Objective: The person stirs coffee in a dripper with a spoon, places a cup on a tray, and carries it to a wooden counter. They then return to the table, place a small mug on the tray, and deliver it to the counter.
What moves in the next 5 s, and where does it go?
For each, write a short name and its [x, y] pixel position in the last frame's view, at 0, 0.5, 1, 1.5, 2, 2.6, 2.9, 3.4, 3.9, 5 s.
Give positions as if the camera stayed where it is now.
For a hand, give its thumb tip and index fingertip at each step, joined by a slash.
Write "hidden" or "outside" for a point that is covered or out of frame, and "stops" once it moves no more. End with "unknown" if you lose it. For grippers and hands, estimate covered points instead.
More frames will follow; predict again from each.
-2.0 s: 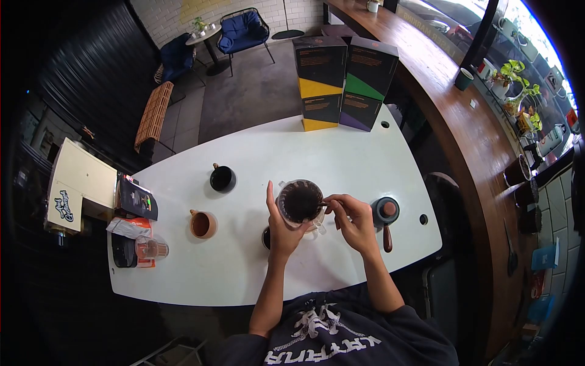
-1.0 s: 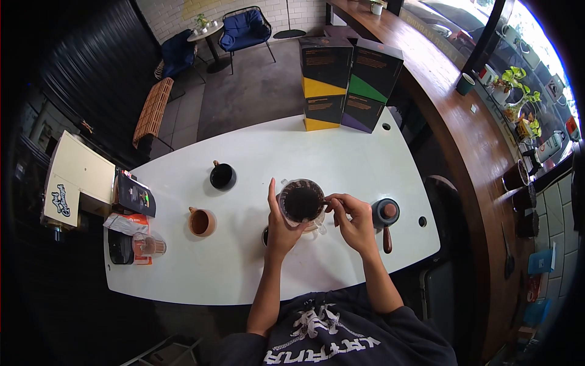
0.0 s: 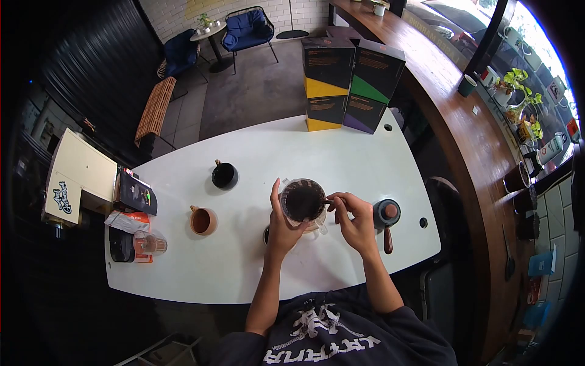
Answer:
white mug: [267, 235] [267, 235] [267, 235] [267, 235] [267, 235] [267, 235] [267, 235] [267, 235] [266, 239] [233, 240]
right hand: [336, 197]/[329, 197] [336, 198]/[330, 198] [333, 202]/[327, 200] [334, 200]/[328, 198] [338, 198]/[331, 197] [338, 197]/[331, 198] [332, 202]/[329, 197] [314, 221]/[329, 179] [297, 227]/[324, 179] [317, 248]/[329, 236]

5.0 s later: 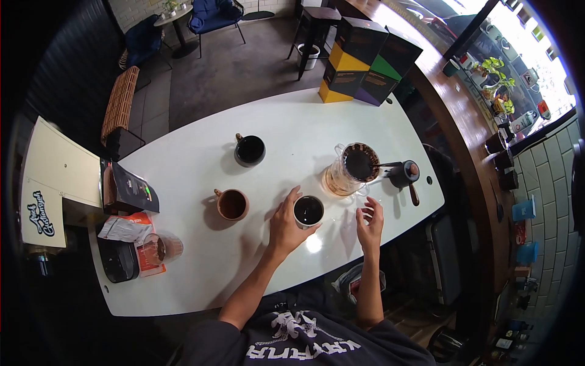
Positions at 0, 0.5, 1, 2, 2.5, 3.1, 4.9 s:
white mug: [308, 211] [293, 214] [295, 213] stops
left hand: [319, 224]/[298, 186] [307, 226]/[281, 188] [286, 244]/[268, 204] [292, 239]/[275, 204] [293, 239]/[275, 204] unknown
right hand: [358, 210]/[366, 198] [312, 232]/[319, 207] [300, 231]/[312, 197] [295, 227]/[308, 195] stops

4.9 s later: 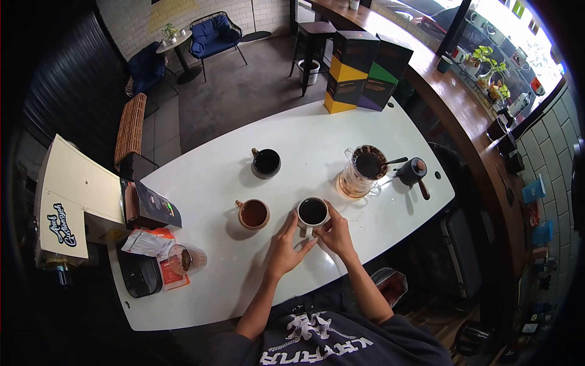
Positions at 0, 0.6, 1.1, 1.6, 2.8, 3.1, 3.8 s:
right hand: [313, 231]/[324, 200] [314, 231]/[325, 201] [316, 232]/[330, 203] [352, 268]/[359, 257] outside outside outside

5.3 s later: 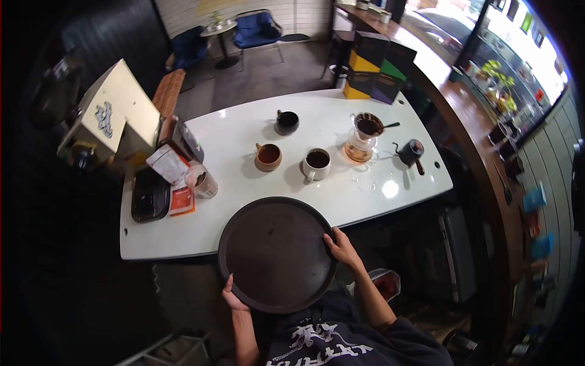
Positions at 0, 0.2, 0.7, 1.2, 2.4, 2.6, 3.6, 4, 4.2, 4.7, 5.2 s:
black mug with tan handle: [286, 123] [286, 123] [286, 123] [287, 122] [281, 123] [273, 153] [265, 238] [276, 244] [284, 248] [299, 244] [259, 266]
round dark serving tray: [278, 254] [285, 257] [275, 254] [268, 245] [270, 242] [270, 241] [274, 244] [277, 251] [289, 254] [306, 250] [259, 276]
left hand: [230, 278]/[239, 266] [239, 290]/[246, 276] [240, 296]/[244, 280] [236, 287]/[240, 272] [241, 285]/[246, 269] [243, 282]/[248, 267] [245, 284]/[249, 279] [244, 290]/[249, 285] [251, 295]/[256, 287] [255, 284]/[260, 277] [209, 293]/[216, 286]
right hand: [325, 233]/[328, 233] [328, 230]/[333, 227] [322, 195]/[321, 193] [288, 130]/[298, 112] [281, 139]/[281, 113] [275, 171]/[269, 142] [276, 253]/[257, 221] [290, 222]/[285, 199] [315, 209]/[313, 191] [343, 204]/[336, 200] [310, 234]/[304, 228]

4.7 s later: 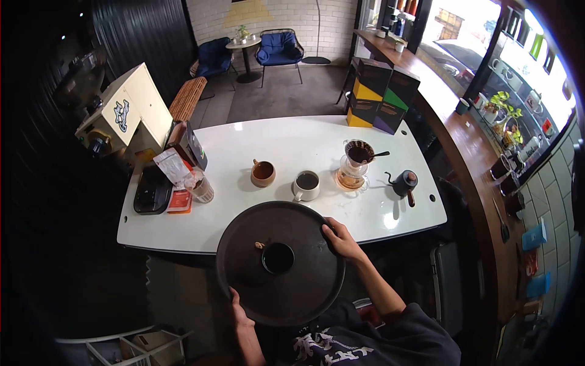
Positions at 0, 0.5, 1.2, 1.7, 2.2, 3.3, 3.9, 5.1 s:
black mug with tan handle: [277, 258] [229, 273] [138, 279] [103, 255] [93, 225] [109, 151] [134, 116] [222, 56]
round dark serving tray: [281, 264] [237, 277] [151, 283] [114, 260] [101, 231] [114, 158] [138, 124] [223, 65]
left hand: [230, 287]/[238, 283] [187, 287]/[196, 283] [127, 303]/[132, 297] [100, 284]/[104, 283] [88, 246]/[94, 248] [105, 153]/[110, 154] [132, 118]/[137, 120] [216, 60]/[220, 63]
right hand: [322, 226]/[318, 222] [286, 249]/[282, 243] [169, 253]/[170, 249] [122, 228]/[125, 227] [112, 207]/[116, 207] [126, 158]/[130, 157] [145, 125]/[148, 126] [233, 69]/[236, 69]

